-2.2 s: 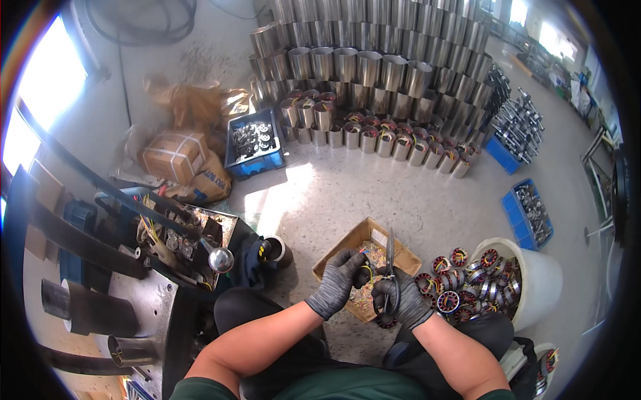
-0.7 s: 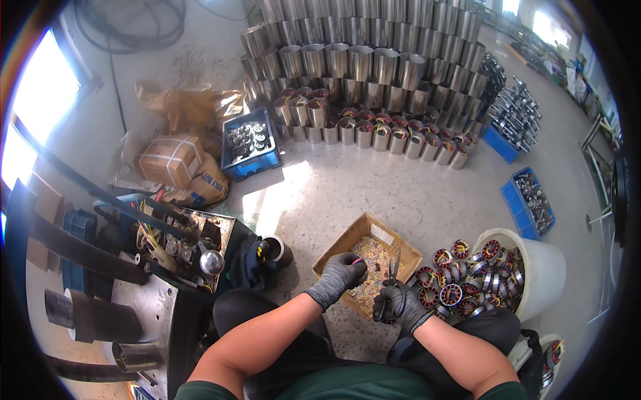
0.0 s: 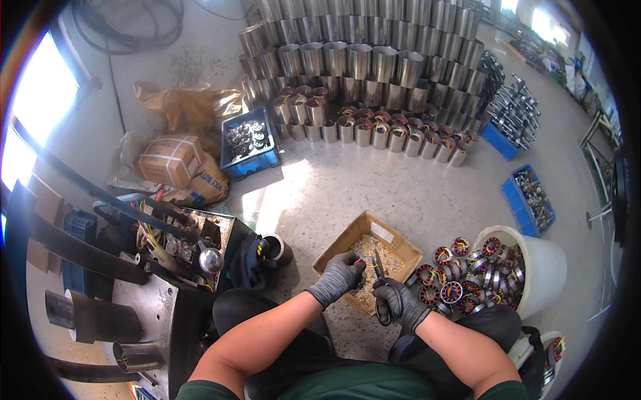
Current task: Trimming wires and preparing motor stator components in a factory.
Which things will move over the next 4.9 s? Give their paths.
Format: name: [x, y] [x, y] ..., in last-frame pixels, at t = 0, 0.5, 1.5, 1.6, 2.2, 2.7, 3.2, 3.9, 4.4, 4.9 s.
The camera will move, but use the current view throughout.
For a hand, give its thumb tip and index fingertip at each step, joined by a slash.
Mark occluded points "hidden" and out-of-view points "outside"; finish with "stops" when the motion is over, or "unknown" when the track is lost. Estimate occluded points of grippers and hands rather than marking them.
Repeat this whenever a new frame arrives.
large metal scissors: [382, 283] [388, 276] [422, 264] [423, 270] [429, 258] [434, 246] [439, 233] [409, 257] [400, 261] [410, 256]
motor stator with lead wires: [358, 277] [335, 262] [254, 366] [250, 365] hidden hidden hidden hidden hidden hidden
motor stator with lead wires: hidden hidden hidden hidden hidden hidden [418, 237] [384, 270] [379, 271] [387, 270]
left hand: [365, 260]/[365, 263] [341, 263]/[342, 250] [259, 364]/[255, 358] [250, 356]/[245, 349] [222, 303]/[218, 285] [372, 252]/[369, 247] [374, 249]/[370, 242] [379, 261]/[371, 256] [370, 268]/[361, 266] [366, 257]/[362, 256]
right hand: [375, 292]/[374, 288] [384, 282]/[381, 283] [415, 269]/[416, 264] [415, 267]/[416, 261] [433, 280]/[432, 278] [426, 273]/[421, 271] [442, 241]/[443, 234] [389, 271]/[400, 254] [380, 272]/[391, 259] [392, 260]/[400, 250]

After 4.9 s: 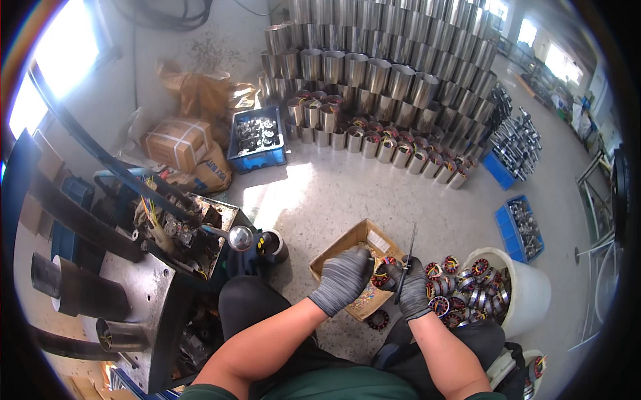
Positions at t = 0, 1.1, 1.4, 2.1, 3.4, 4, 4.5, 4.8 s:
large metal scissors: [407, 264] [408, 265] [385, 282] [401, 260] [376, 283] [371, 295] [376, 289] [371, 293]
motor stator with lead wires: [385, 275] [380, 268] [359, 277] [354, 282] [350, 280] stops
left hand: [367, 260]/[362, 259] [370, 259]/[374, 259] [364, 258]/[368, 259] [358, 262]/[362, 267] [357, 261]/[356, 260] [357, 263]/[356, 263] [354, 261]/[354, 265] [354, 266]/[353, 268]
right hand: [389, 266]/[398, 258] [391, 267]/[390, 258] [372, 280]/[377, 275] [383, 270]/[391, 255] [371, 285]/[368, 291] [367, 305]/[362, 301] [370, 292]/[365, 290] [367, 297]/[367, 299]

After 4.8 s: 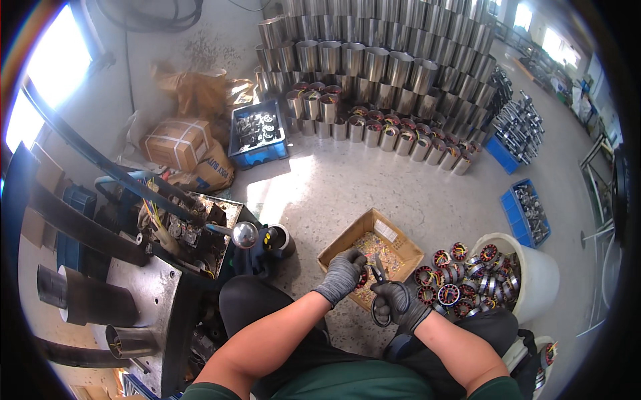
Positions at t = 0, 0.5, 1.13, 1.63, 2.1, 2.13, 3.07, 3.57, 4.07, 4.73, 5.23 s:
large metal scissors: [382, 284] [380, 281] [398, 267] [414, 252] [435, 260] [444, 263] hidden hidden [463, 240] [423, 256] [427, 258]
motor stator with lead wires: [359, 277] [357, 276] [355, 268] [187, 304] [253, 371] [253, 371] hidden hidden hidden hidden hidden
motor stator with long yellow lead: hidden hidden hidden hidden hidden hidden hidden hidden [444, 234] [398, 262] [405, 265]
left hand: [363, 257]/[362, 260] [365, 261]/[364, 260] [363, 250]/[360, 247] [193, 311]/[196, 301] [236, 363]/[233, 361] [243, 364]/[240, 362] [212, 301]/[208, 296] [355, 230]/[356, 230] [393, 257]/[389, 245] [401, 279]/[397, 270] [401, 273]/[396, 258]
right hand: [377, 288]/[378, 291] [373, 291]/[371, 286] [388, 273]/[389, 270] [411, 249]/[410, 258] [433, 268]/[428, 262] [436, 264]/[430, 259] [396, 295]/[402, 288] [421, 292]/[424, 292] [450, 239]/[454, 231] [415, 256]/[395, 253] [411, 262]/[396, 257]

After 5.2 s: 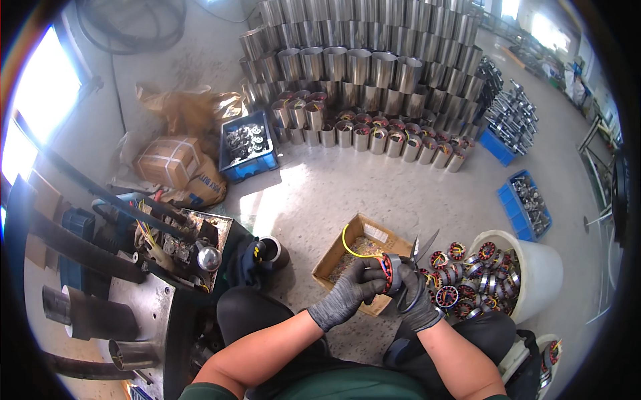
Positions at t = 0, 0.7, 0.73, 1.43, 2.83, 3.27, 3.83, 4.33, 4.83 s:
large metal scissors: [413, 265] [403, 269] [404, 269] [406, 268] [394, 266] [396, 268] [404, 266] stops
motor stator with long yellow lead: [391, 273] [386, 280] [386, 280] [387, 281] [386, 290] [380, 299] [358, 284] [363, 293] [356, 286]
left hand: [385, 282]/[382, 266] [378, 280]/[378, 273] [378, 278]/[377, 273] [381, 276]/[378, 269] [380, 292]/[392, 263] [379, 279]/[383, 271] [367, 269]/[372, 269] [374, 279]/[378, 286] [365, 275]/[368, 271]
right hand: [396, 270]/[382, 265] [384, 285]/[389, 263] [384, 286]/[389, 263] [387, 284]/[398, 258] [398, 263]/[377, 269] [383, 281]/[380, 277] [387, 274]/[393, 262] [388, 276]/[396, 257] [393, 272]/[397, 264]

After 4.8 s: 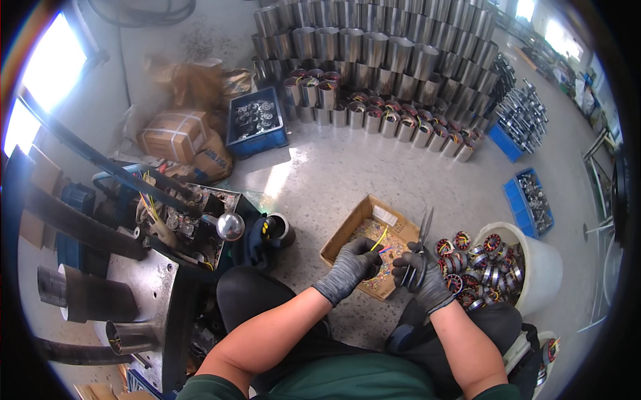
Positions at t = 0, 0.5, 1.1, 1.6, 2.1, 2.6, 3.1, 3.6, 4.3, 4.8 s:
large metal scissors: [419, 249] [390, 266] [389, 272] [392, 269] [395, 265] [425, 241] [472, 215] [498, 223] [490, 234] [485, 240]
motor stator with long yellow lead: [369, 267] [363, 257] [361, 260] [363, 268] [364, 273] [328, 228] [250, 305] hidden hidden hidden
left hand: [379, 256]/[381, 252] [374, 250]/[373, 243] [367, 246]/[369, 243] [364, 245]/[367, 241] [369, 254]/[375, 248] [302, 221]/[311, 214] [244, 297]/[245, 297] [250, 289]/[247, 287] [227, 262]/[230, 260] [330, 187]/[336, 181]
right hand: [407, 255]/[410, 247] [391, 268]/[381, 273] [388, 288]/[381, 280] [386, 280]/[382, 273] [390, 269]/[385, 272] [418, 243]/[413, 247] [473, 205]/[468, 201] [501, 211]/[493, 216] [447, 283]/[459, 281] [489, 254]/[491, 253]

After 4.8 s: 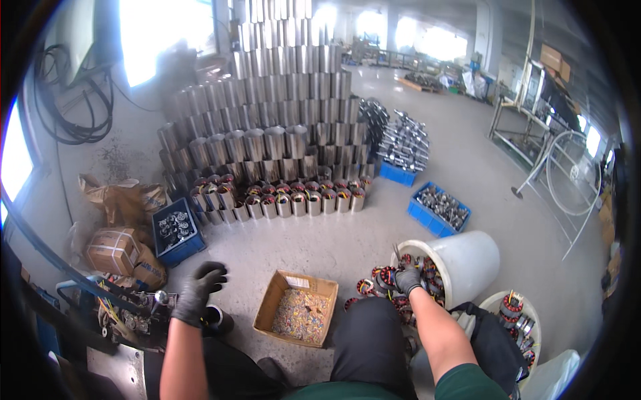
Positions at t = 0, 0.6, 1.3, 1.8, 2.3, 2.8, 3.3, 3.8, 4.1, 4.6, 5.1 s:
large metal scissors: [400, 263] [329, 273] [321, 274] [325, 268] [316, 270] [321, 272] [315, 278] [319, 291] [308, 288] [321, 276] [311, 289]
motor stator with red windings: [382, 277] [280, 290] [247, 295] [146, 360] [124, 368] stops
motor stator with red windings: [392, 279] [303, 287] [307, 291] [310, 279] [299, 283] [303, 287] [300, 294] [288, 317] [294, 322] [298, 317] [295, 329]
left hand: [229, 269]/[234, 265] [301, 297]/[283, 273] [259, 303]/[253, 277] [162, 364]/[135, 343] [200, 341]/[199, 331] [288, 294]/[291, 287] [269, 289]/[273, 289] [285, 298]/[289, 300] [296, 310]/[293, 310] [300, 308]/[303, 307] [287, 307]/[295, 307]
right hand: [408, 271]/[411, 270] [321, 268]/[306, 283] [320, 281]/[303, 279] [321, 260]/[310, 267] [310, 274]/[303, 275] [304, 297]/[308, 268] [299, 307]/[306, 275] [304, 303]/[312, 285] [298, 299]/[301, 284] [306, 289]/[309, 272] [304, 294]/[299, 283]

